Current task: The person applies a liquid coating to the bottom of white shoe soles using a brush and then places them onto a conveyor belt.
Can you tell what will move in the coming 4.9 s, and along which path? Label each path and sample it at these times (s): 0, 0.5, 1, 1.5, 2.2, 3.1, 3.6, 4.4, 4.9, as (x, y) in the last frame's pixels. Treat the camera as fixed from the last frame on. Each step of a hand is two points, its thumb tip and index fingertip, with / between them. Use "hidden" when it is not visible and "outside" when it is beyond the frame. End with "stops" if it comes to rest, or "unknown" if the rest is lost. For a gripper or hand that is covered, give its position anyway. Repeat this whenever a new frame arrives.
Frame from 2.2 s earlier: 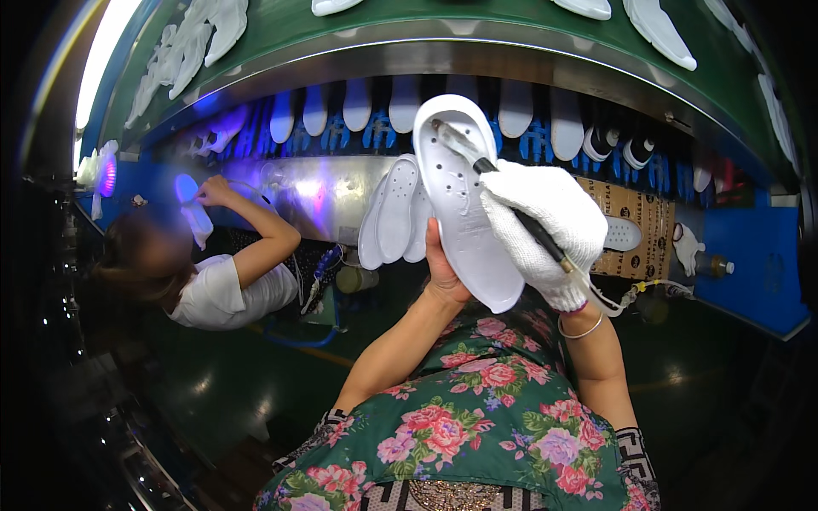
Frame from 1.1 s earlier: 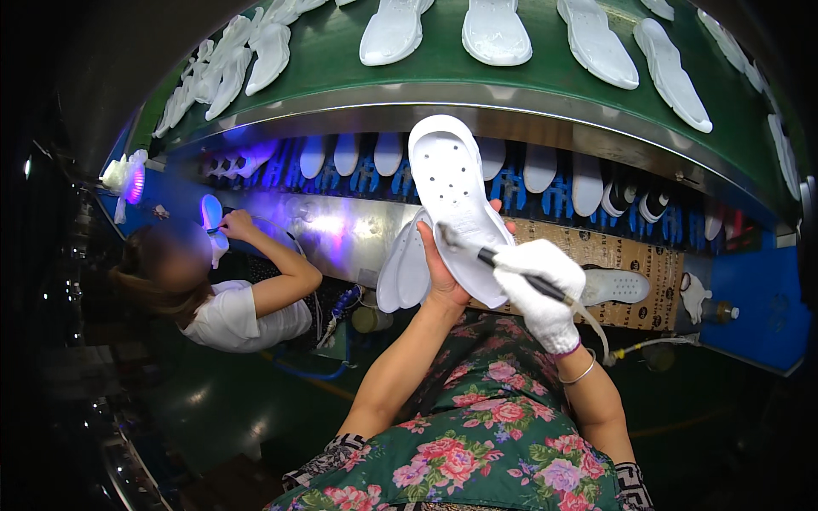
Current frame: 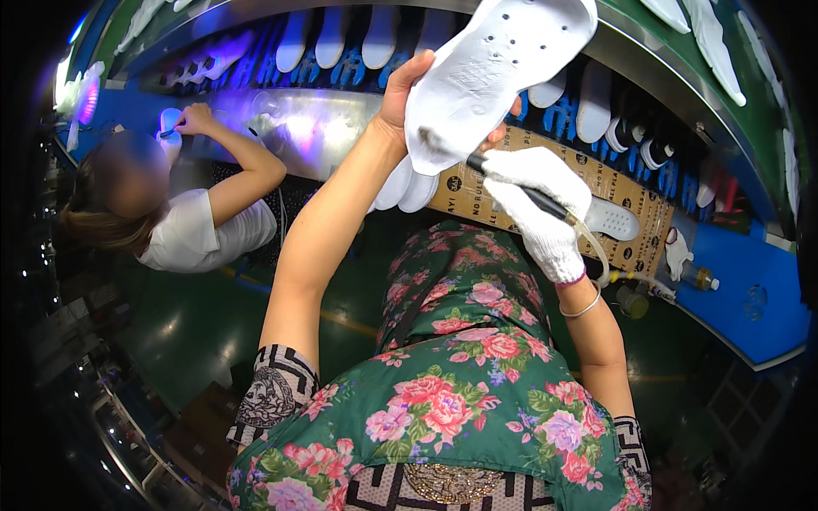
glue brush with feed tube: (492, 170) (473, 188) (549, 99) (551, 153) (530, 145) (525, 149) (531, 159) (541, 162) (533, 164)
white shoe sole: (492, 70) (508, 77) (484, 130) (381, 92) outside stops
white shoe sole: hidden hidden hidden hidden hidden (156, 6) (156, 6) (156, 8) (144, 53)
left hand: (416, 45)/(515, 62) (432, 61)/(511, 68) (439, 109)/(495, 119) (308, 147)/(418, 76) outside (167, 16)/(147, 16) outside (167, 27)/(150, 22) (158, 89)/(155, 99)
right hand: (491, 188)/(490, 169) (469, 203)/(466, 183) (546, 113)/(547, 95) (576, 162)/(572, 149) (553, 146)/(548, 136) (546, 147)/(539, 140) (550, 156)/(546, 150) (558, 158)/(554, 152) (553, 160)/(546, 155)

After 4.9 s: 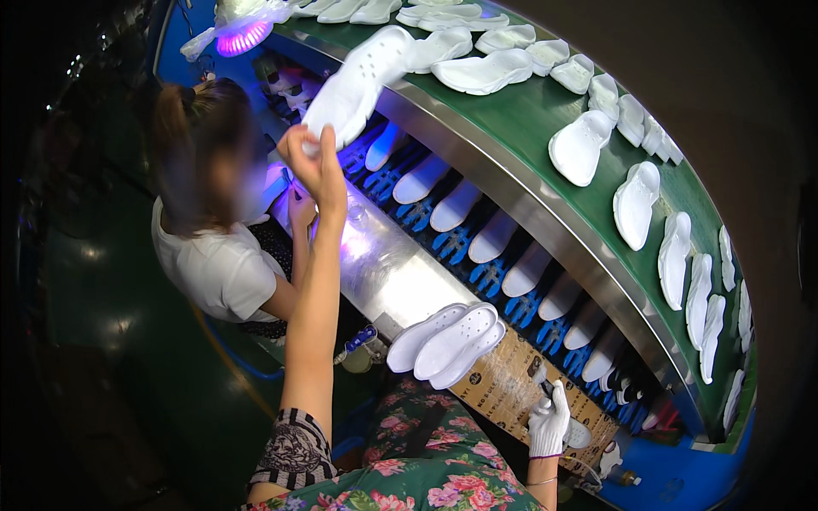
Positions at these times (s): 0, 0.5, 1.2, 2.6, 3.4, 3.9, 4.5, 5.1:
glue brush with feed tube: (546, 386) (567, 394) (561, 397) (554, 392) (509, 416) (528, 426) (498, 412) (552, 387)
white shoe sole: (355, 87) (478, 378) (509, 402) (518, 381) (518, 347) (527, 339) (533, 355) (510, 365)
left hand: (327, 131)/(316, 135) (490, 308)/(498, 308) (488, 360)/(533, 390) (493, 338)/(530, 344) (469, 311)/(532, 353) (487, 285)/(544, 332) (537, 307)/(543, 331) (508, 343)/(526, 355)
right hand: (561, 388)/(558, 383) (582, 401)/(580, 392) (567, 405)/(569, 394) (543, 405)/(556, 398) (500, 430)/(506, 426) (512, 422)/(519, 415) (492, 429)/(496, 422) (552, 391)/(555, 383)

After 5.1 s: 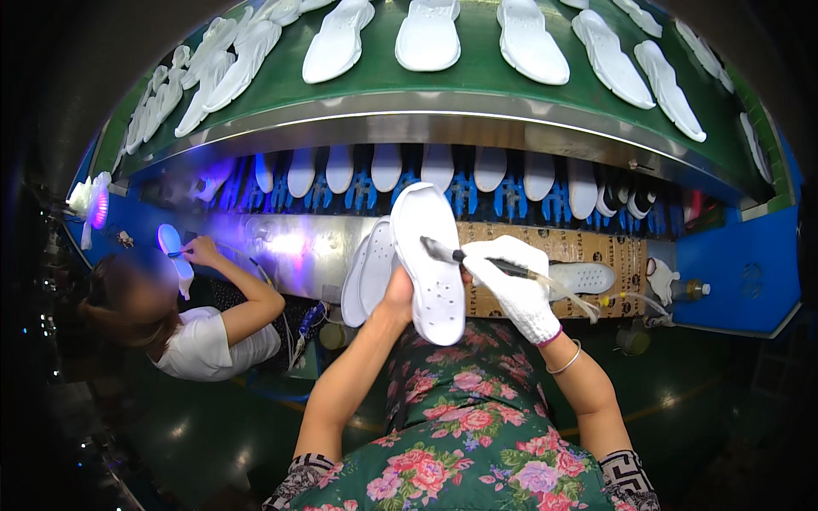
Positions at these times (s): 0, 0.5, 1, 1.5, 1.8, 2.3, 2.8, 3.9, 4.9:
glue brush with feed tube: (470, 259) (464, 299) (464, 279) (462, 258) (462, 251) (445, 282) (445, 267) (418, 297) (431, 283)
white shoe sole: (429, 262) (435, 280) (433, 261) (455, 265) (446, 246) (425, 226) (403, 214) (415, 193) (437, 196)
left hand: (417, 243)/(452, 240) (379, 272)/(425, 256) (388, 266)/(443, 242) (419, 268)/(462, 253) (407, 251)/(458, 231) (380, 237)/(444, 208) (357, 227)/(432, 196) (362, 199)/(434, 183) (365, 193)/(433, 180)
right hand: (473, 263)/(470, 253) (461, 308)/(457, 292) (468, 291)/(465, 275) (464, 274)/(463, 258) (465, 269)/(466, 251) (453, 295)/(451, 284) (452, 279)/(450, 264) (423, 313)/(415, 303) (433, 291)/(427, 279)

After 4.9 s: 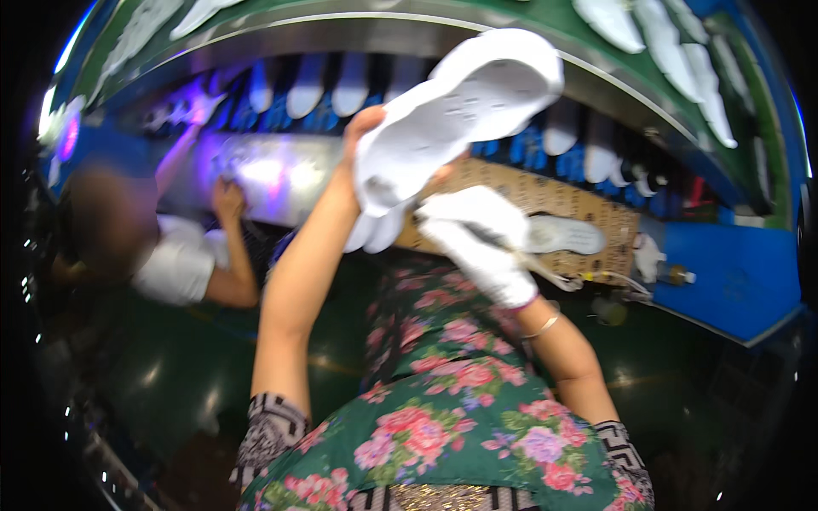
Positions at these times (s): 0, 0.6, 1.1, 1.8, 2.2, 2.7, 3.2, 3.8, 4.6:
glue brush with feed tube: (435, 215) (484, 156) (434, 247) (483, 203) (481, 200) (481, 202) (483, 193) (470, 201) (482, 198)
white shoe sole: (454, 118) (423, 150) (381, 141) outside outside stops
left hand: (368, 106)/(446, 102) (370, 143)/(434, 136) (336, 140)/(408, 123) outside outside outside outside outside outside
right hand: (435, 225)/(431, 210) (477, 163)/(475, 144) (442, 250)/(436, 238) (498, 201)/(494, 190) (492, 196)/(488, 186) (494, 196)/(491, 189) (495, 190)/(493, 181) (482, 195)/(479, 186) (496, 196)/(495, 187)

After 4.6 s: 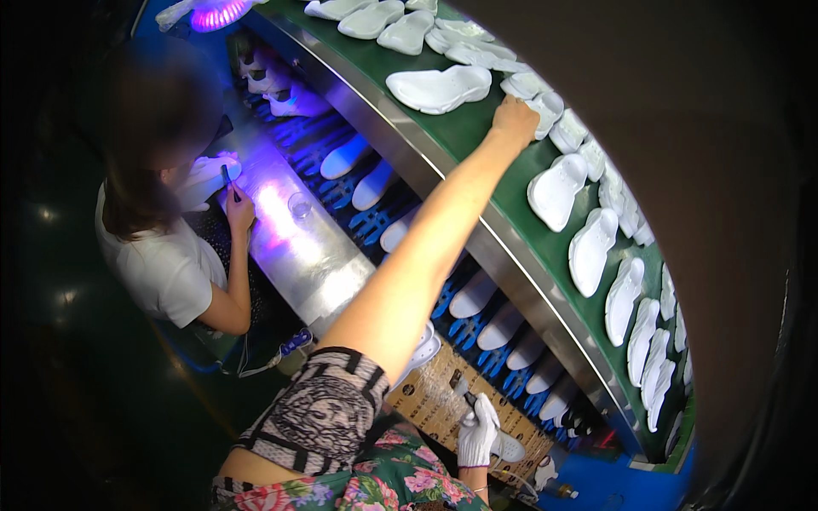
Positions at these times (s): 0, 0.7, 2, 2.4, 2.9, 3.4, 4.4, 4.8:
glue brush with feed tube: (470, 399) (477, 401) (482, 409) (477, 407) (470, 407) (471, 403) (491, 424) (489, 427)
white shoe sole: (438, 88) (438, 88) (438, 88) (438, 88) (462, 141) (422, 234) (415, 433) (438, 426)
left hand: (529, 134)/(527, 124) (472, 53)/(453, 25) (569, 136)/(566, 111) (499, 102)/(491, 83) (454, 178)/(439, 122) (396, 263)/(397, 232) (427, 383)/(435, 384) (410, 387)/(464, 420)
right hand: (482, 404)/(483, 396) (488, 405)/(488, 398) (494, 414)/(494, 409) (490, 412)/(490, 406) (482, 410)/(481, 401) (483, 408)/(481, 398) (504, 430)/(502, 418) (490, 436)/(492, 426)

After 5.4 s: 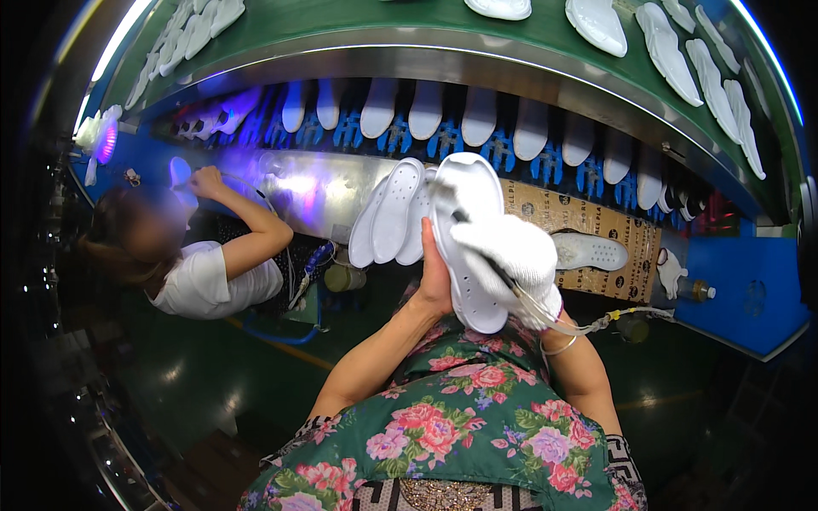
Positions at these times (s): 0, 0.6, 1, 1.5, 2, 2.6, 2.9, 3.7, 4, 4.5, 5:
glue brush with feed tube: (470, 230) (483, 211) (470, 213) (453, 231) (464, 221) (451, 252) (442, 263) (479, 215) (482, 201) (475, 226) (473, 192)
white shoe sole: (469, 243) (445, 231) (426, 216) (408, 169) (389, 165) (385, 154) (407, 161) (441, 178) (452, 203) (437, 221) (437, 221)
left hand: (420, 216)/(481, 206) (393, 202)/(456, 181) (375, 188)/(437, 170) (366, 165)/(463, 169) (352, 156)/(442, 144) (344, 133)/(431, 116) (369, 118)/(457, 133) (393, 126)/(457, 142) (436, 186)/(464, 180) (393, 225)/(446, 187) (413, 210)/(464, 193)
right hand: (475, 245)/(468, 229) (483, 237)/(481, 219) (473, 245)/(469, 224) (463, 248)/(461, 233) (465, 248)/(462, 230) (452, 263)/(446, 247) (443, 272)/(435, 259) (485, 216)/(480, 206) (489, 207)/(486, 195) (476, 238)/(476, 220) (481, 228)/(473, 199)

